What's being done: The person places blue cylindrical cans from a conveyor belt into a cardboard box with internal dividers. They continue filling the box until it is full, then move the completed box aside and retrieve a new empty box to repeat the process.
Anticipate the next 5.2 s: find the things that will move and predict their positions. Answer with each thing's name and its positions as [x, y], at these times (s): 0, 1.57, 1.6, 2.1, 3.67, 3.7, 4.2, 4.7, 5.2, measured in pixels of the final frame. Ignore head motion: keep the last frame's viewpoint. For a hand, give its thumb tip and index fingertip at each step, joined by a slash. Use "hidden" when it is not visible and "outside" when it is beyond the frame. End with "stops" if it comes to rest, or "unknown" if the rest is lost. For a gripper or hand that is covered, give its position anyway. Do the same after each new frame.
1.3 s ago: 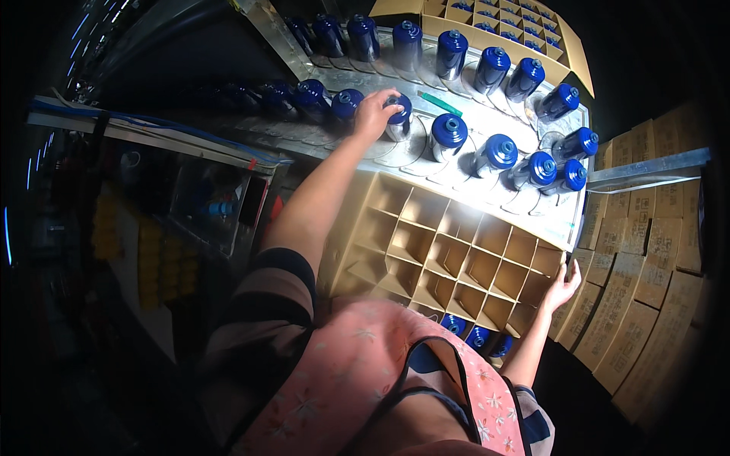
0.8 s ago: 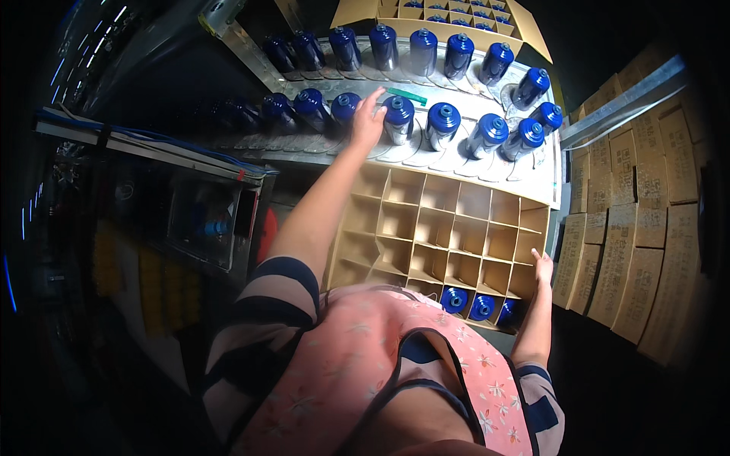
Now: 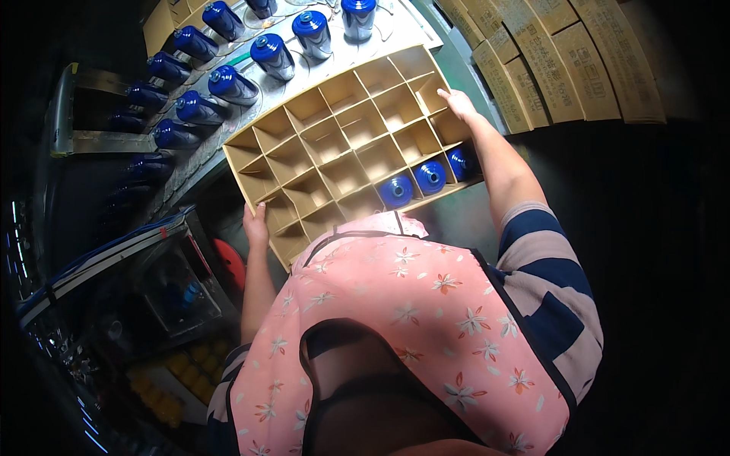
blue cylindrical bottle: [396, 190] [159, 81] [147, 85] [166, 92] [188, 87] stops
blue cylindrical bottle: [460, 163] [465, 158] [464, 155] [474, 164] [305, 14] stops
left hand: [262, 204]/[258, 197] [115, 147]/[104, 136] [99, 146]/[88, 137] [136, 109]/[130, 106] [192, 116]/[179, 104] [200, 107]/[187, 94] [227, 77]/[216, 65] [188, 107]/[170, 101] [223, 79]/[212, 72]
right hand: [436, 90]/[442, 91] [456, 177]/[456, 161] [457, 176]/[456, 161] [458, 172]/[461, 161] [273, 10]/outside [276, 10]/outside [338, 26]/[339, 13] [388, 7]/[390, 2] [448, 49]/[447, 44]

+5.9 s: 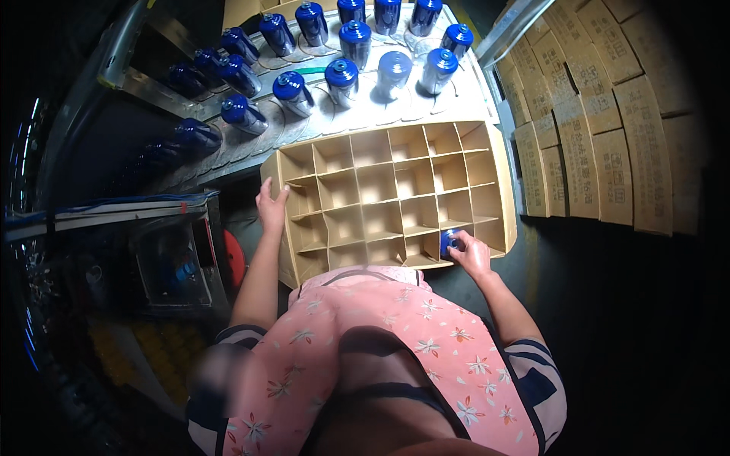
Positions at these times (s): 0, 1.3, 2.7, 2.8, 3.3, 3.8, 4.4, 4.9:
cardboard box with dividers: [388, 199] [389, 199] [353, 198] [347, 200] [330, 188] [356, 218] [369, 211] [330, 210]
blue cylindrical bottle: [452, 244] [248, 69] [173, 109] stops
left hand: [287, 190]/[268, 177] [273, 205]/[261, 194] [233, 214]/[224, 204] [232, 215]/[224, 204] [218, 212]/[213, 202] [212, 284]/[226, 287] [213, 275]/[208, 259] [200, 288]/[203, 279]
right hand: [449, 250]/[455, 239] [230, 67]/[237, 56] [180, 127]/[177, 115] [185, 133]/[186, 117] [213, 111]/[217, 102] [237, 143]/[245, 123] [433, 354]/[414, 323] [323, 327]/[357, 316]

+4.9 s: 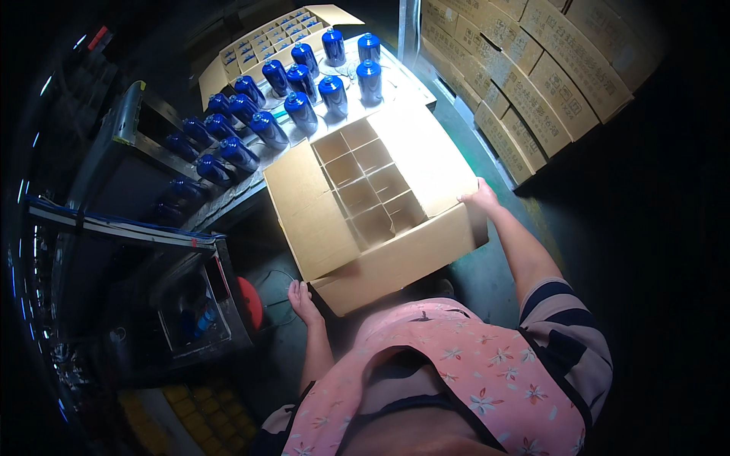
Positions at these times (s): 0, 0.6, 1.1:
cardboard box with dividers: [371, 199] [341, 257] [330, 265]
left hand: [302, 283]/[294, 281] [330, 340]/[332, 334] [334, 287]/[316, 275]
right hand: [460, 198]/[471, 182] [416, 297]/[421, 274] [417, 231]/[415, 227]

